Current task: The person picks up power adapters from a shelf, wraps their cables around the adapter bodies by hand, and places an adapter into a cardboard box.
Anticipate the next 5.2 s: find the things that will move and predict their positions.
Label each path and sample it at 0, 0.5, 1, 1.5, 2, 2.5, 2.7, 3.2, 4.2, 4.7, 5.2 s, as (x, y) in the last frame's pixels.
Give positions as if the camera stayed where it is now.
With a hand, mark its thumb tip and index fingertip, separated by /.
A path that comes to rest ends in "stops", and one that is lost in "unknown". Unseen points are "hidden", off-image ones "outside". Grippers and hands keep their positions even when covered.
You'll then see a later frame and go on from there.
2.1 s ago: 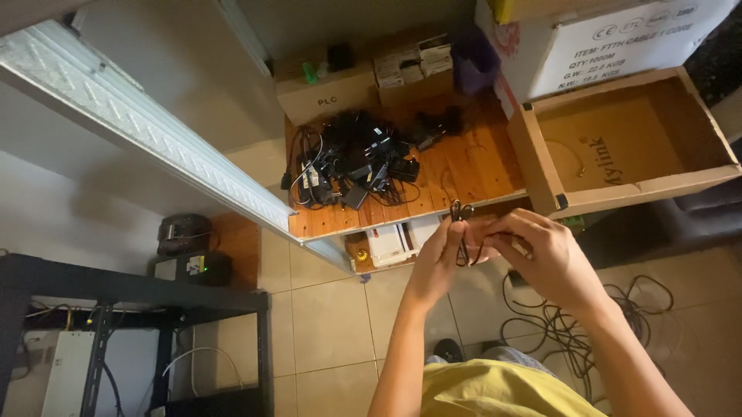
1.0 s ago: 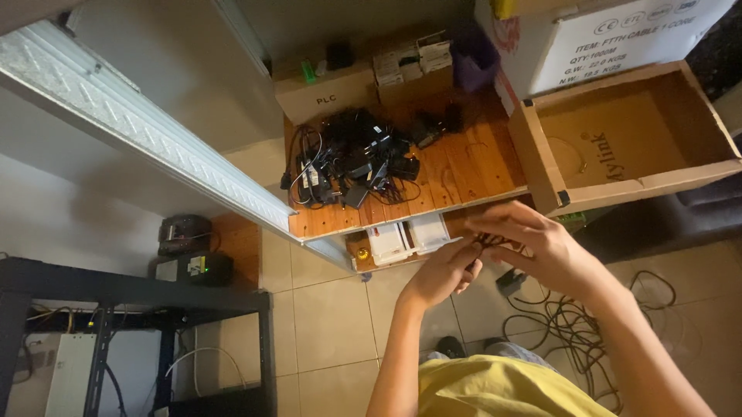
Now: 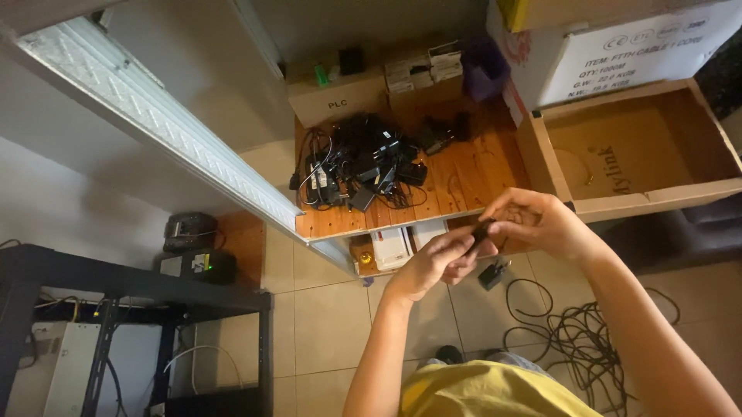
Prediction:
black power adapter with cable: (481, 241) (477, 232) (475, 220) (454, 211) (452, 199) (450, 221) (455, 222) (473, 210) (576, 240) (589, 255) (651, 252)
left hand: (471, 240)/(492, 251) (471, 223)/(488, 239) (473, 221)/(485, 221) (452, 208)/(461, 221) (449, 199)/(460, 213) (442, 195)/(453, 211) (447, 193)/(454, 207) (478, 203)/(491, 224) (591, 241)/(594, 226) (591, 246)/(603, 238) (633, 279)/(644, 250)
right hand: (491, 228)/(485, 221) (500, 214)/(502, 216) (493, 209)/(492, 209) (489, 229)/(480, 230) (478, 303)/(469, 309) (482, 215)/(470, 215) (474, 239)/(463, 245) (501, 248)/(494, 258) (598, 285)/(604, 270) (631, 271)/(628, 256) (662, 270)/(657, 228)

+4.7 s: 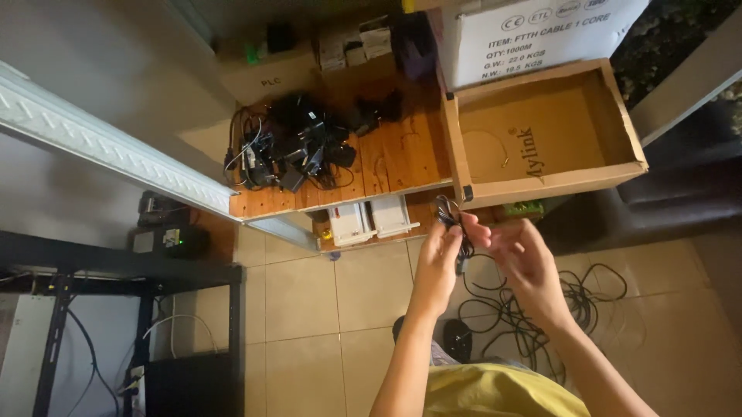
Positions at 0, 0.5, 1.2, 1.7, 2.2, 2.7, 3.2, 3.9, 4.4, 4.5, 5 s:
black power adapter with cable: (458, 235) (499, 233) (512, 244) (507, 240) (494, 221) (416, 219) (418, 229) (474, 237) (498, 239) (496, 243) (485, 246)
left hand: (458, 227)/(473, 219) (487, 258)/(497, 231) (508, 236)/(518, 257) (504, 236)/(516, 260) (490, 234)/(498, 239) (390, 195)/(412, 204) (402, 197)/(419, 218) (475, 230)/(480, 245) (478, 238)/(478, 253) (474, 244)/(473, 267) (473, 251)/(470, 277)
right hand: (492, 251)/(493, 236) (504, 251)/(502, 211) (532, 227)/(524, 221) (525, 212)/(509, 222) (503, 206)/(503, 211) (466, 256)/(451, 252) (486, 264)/(485, 254) (494, 254)/(492, 242) (494, 260)/(496, 240) (500, 262)/(498, 237) (503, 240)/(505, 227)

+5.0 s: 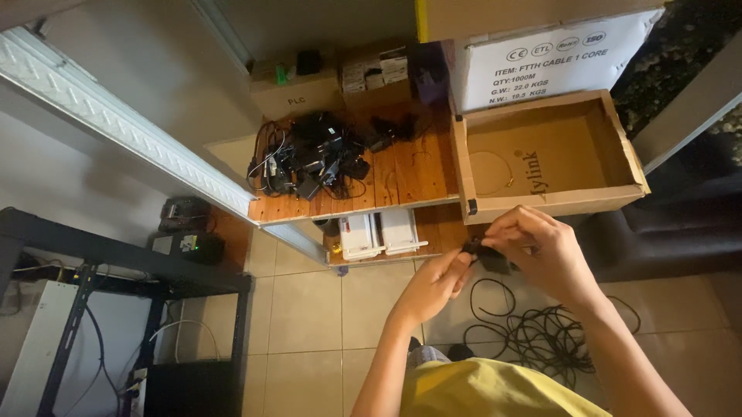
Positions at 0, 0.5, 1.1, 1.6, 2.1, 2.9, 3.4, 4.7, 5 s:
black power adapter with cable: (478, 250) (495, 279) (483, 260) (472, 233) (469, 235) (364, 204) (351, 173) (380, 162) (418, 182)
thin wire twist tie: (421, 142) (421, 142) (421, 142) (421, 142) (421, 142) (421, 142) (407, 151) (400, 174) (447, 186)
left hand: (466, 254)/(463, 280) (476, 259)/(482, 265) (452, 236)/(452, 232) (474, 230)/(490, 209) (467, 236)/(484, 240) (367, 205)/(371, 205) (346, 172)/(359, 176) (374, 167)/(389, 161) (411, 186)/(426, 188)
right hand: (494, 245)/(496, 233) (482, 269)/(470, 248) (479, 249)/(474, 238) (491, 234)/(478, 233) (486, 244)/(480, 241) (452, 240)/(445, 239) (413, 174)/(411, 165) (406, 198)/(413, 192) (465, 206)/(465, 203)

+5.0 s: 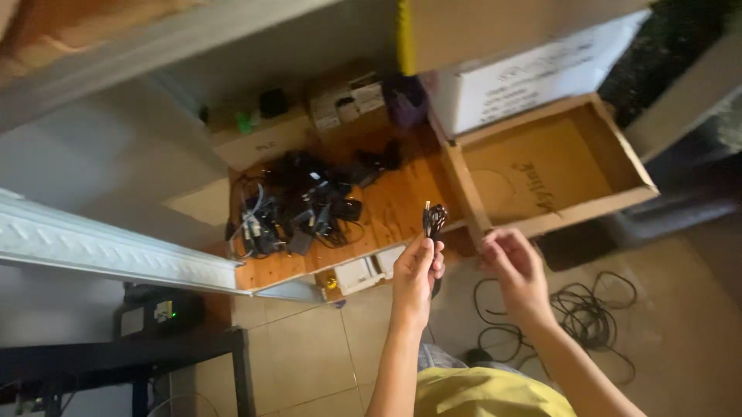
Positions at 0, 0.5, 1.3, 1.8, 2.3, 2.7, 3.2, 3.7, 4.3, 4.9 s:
black power adapter with cable: (435, 232) (550, 266) (564, 282) (573, 288) (523, 278) (509, 273) (520, 273) (530, 282) (528, 275) (512, 269)
thin wire twist tie: (483, 246) (611, 293) (602, 305) (599, 308) (564, 293) (571, 292) (576, 293) (547, 306) (541, 303) (526, 289)
left hand: (429, 239)/(443, 235) (541, 274)/(557, 264) (548, 288)/(562, 299) (556, 296)/(561, 291) (513, 292)/(513, 291) (502, 284)/(502, 286) (510, 287)/(512, 287) (514, 288)/(517, 288) (514, 279)/(517, 282) (499, 274)/(500, 271)
right hand: (491, 247)/(489, 244) (612, 280)/(609, 274) (578, 294)/(556, 269) (577, 293)/(571, 287) (569, 287)/(547, 266) (606, 278)/(585, 266) (604, 283)/(606, 268) (552, 299)/(558, 296) (550, 298)/(545, 287) (533, 285)/(537, 274)

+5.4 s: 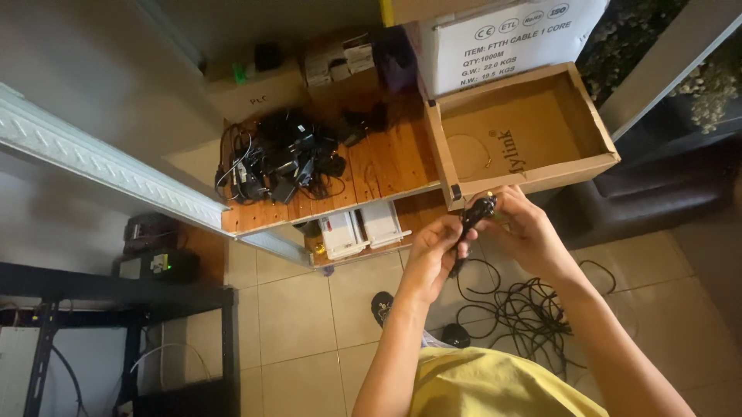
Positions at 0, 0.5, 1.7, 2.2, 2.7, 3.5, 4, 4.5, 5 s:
black power adapter with cable: (471, 220) (485, 232) (477, 221) (477, 208) (482, 226) (480, 235) (476, 224) (471, 238) (478, 250)
thin wire twist tie: (468, 226) (486, 236) (478, 228) (476, 218) (479, 225) (479, 223) (479, 222) (472, 238) (480, 253)
left hand: (456, 225)/(460, 229) (468, 234)/(482, 235) (463, 224)/(479, 221) (464, 213)/(470, 211) (479, 236)/(479, 216) (462, 239)/(467, 242) (440, 217)/(438, 216) (474, 243)/(471, 230) (466, 261)/(478, 244)
right hand: (482, 227)/(477, 215) (497, 240)/(500, 229) (491, 229)/(490, 224) (495, 218)/(488, 213) (502, 229)/(489, 215) (482, 229)/(478, 236) (487, 223)/(481, 229) (484, 237)/(484, 230) (485, 255)/(485, 262)

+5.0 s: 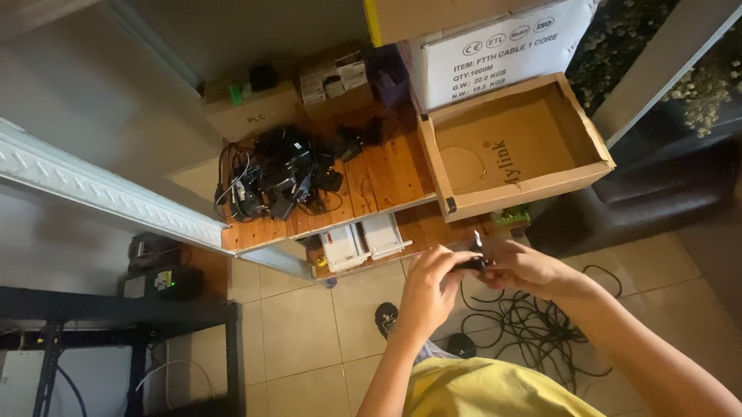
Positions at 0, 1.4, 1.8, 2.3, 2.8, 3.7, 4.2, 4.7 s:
black power adapter with cable: (474, 261) (463, 268) (463, 269) (463, 252) (467, 258) (443, 269) (447, 270) (443, 253)
thin wire twist tie: (477, 263) (468, 253) (470, 255) (467, 255) (468, 265) (449, 257) (452, 258) (447, 251)
left hand: (461, 273)/(472, 255) (450, 256)/(465, 247) (453, 253)/(468, 251) (470, 261)/(458, 241) (463, 275)/(444, 242) (436, 258)/(440, 239) (439, 259)/(445, 242) (443, 263)/(421, 235)
right hand: (482, 265)/(482, 272) (497, 256)/(474, 254) (493, 256)/(475, 249) (482, 257)/(475, 247) (474, 267)/(475, 275) (483, 277)/(453, 264) (490, 275)/(461, 258) (460, 253)/(457, 245)

